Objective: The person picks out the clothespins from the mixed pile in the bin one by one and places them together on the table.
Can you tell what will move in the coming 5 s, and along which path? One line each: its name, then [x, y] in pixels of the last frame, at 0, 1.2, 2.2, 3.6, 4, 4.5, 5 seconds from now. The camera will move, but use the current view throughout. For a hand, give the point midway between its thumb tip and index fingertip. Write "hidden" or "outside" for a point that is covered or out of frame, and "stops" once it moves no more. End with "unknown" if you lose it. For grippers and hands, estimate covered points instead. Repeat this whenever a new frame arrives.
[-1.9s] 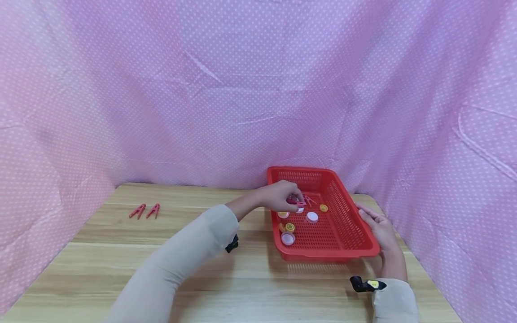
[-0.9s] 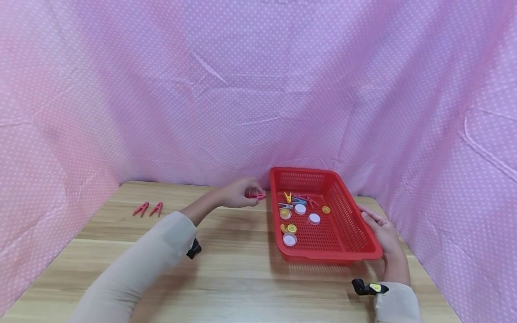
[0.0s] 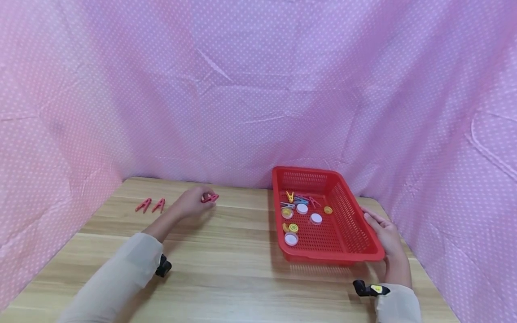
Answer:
red clothespin: [210, 198] [178, 207] stops
left hand: [211, 202] [177, 211] [175, 211] [184, 191] [208, 184] [239, 181] [274, 188]

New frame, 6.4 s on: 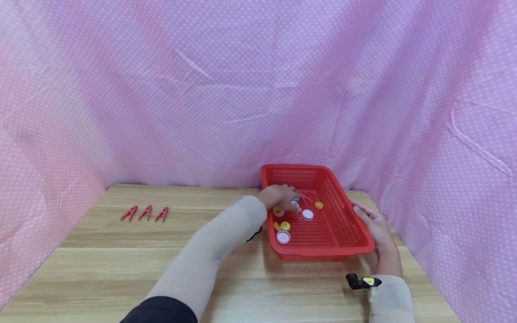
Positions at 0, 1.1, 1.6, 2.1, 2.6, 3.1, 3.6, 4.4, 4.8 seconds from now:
gray clothespin: [278, 203] [278, 203] [278, 203] [278, 203] [278, 203] [278, 203] [286, 208] [300, 216] [306, 214]
left hand: [300, 205] [303, 209] [307, 222] [300, 214] [304, 220] [301, 217] [298, 219] [301, 216] [302, 217]

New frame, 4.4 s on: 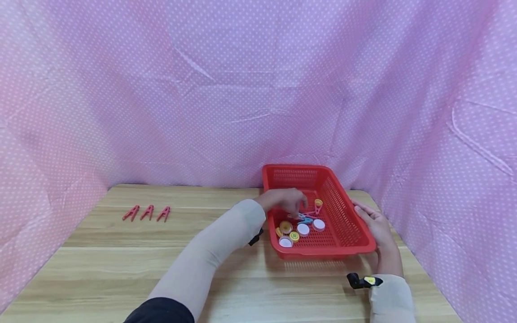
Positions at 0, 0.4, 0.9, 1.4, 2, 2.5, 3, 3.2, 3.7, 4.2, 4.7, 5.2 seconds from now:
gray clothespin: [301, 215] [307, 213] [308, 210] [304, 208] [286, 206] [259, 202] [232, 200] [222, 198] [191, 193] [185, 205] [185, 211] [184, 214]
left hand: [302, 216] [303, 217] [305, 215] [303, 213] [285, 211] [258, 209] [231, 206] [221, 205] [192, 199] [184, 212] [184, 217] [182, 218]

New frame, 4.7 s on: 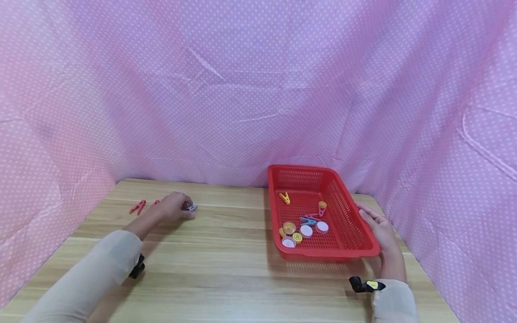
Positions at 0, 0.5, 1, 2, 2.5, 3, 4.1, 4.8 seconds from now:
left hand: [189, 213] [187, 214] [186, 214] [183, 214] [184, 212] [202, 201] [281, 195] [301, 209]

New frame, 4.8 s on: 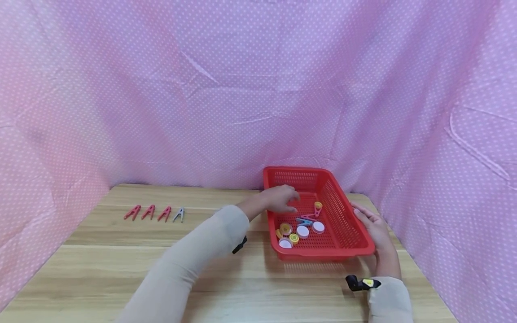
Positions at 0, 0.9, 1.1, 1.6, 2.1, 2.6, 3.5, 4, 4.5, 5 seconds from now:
left hand: [297, 209] [306, 220] [307, 223] [305, 227] [300, 226] [303, 226] [298, 227] [301, 227] stops

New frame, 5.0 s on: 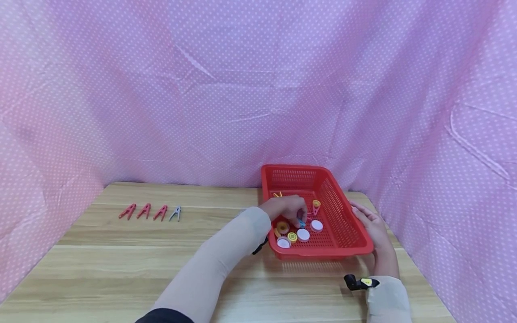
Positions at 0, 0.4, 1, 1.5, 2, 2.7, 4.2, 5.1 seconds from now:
blue clothespin: [302, 223] [308, 219] [318, 217] [314, 214] [292, 211] [255, 212] [166, 213] [129, 223]
left hand: [302, 229] [309, 224] [319, 221] [315, 219] [294, 217] [255, 217] [163, 216] [127, 228]

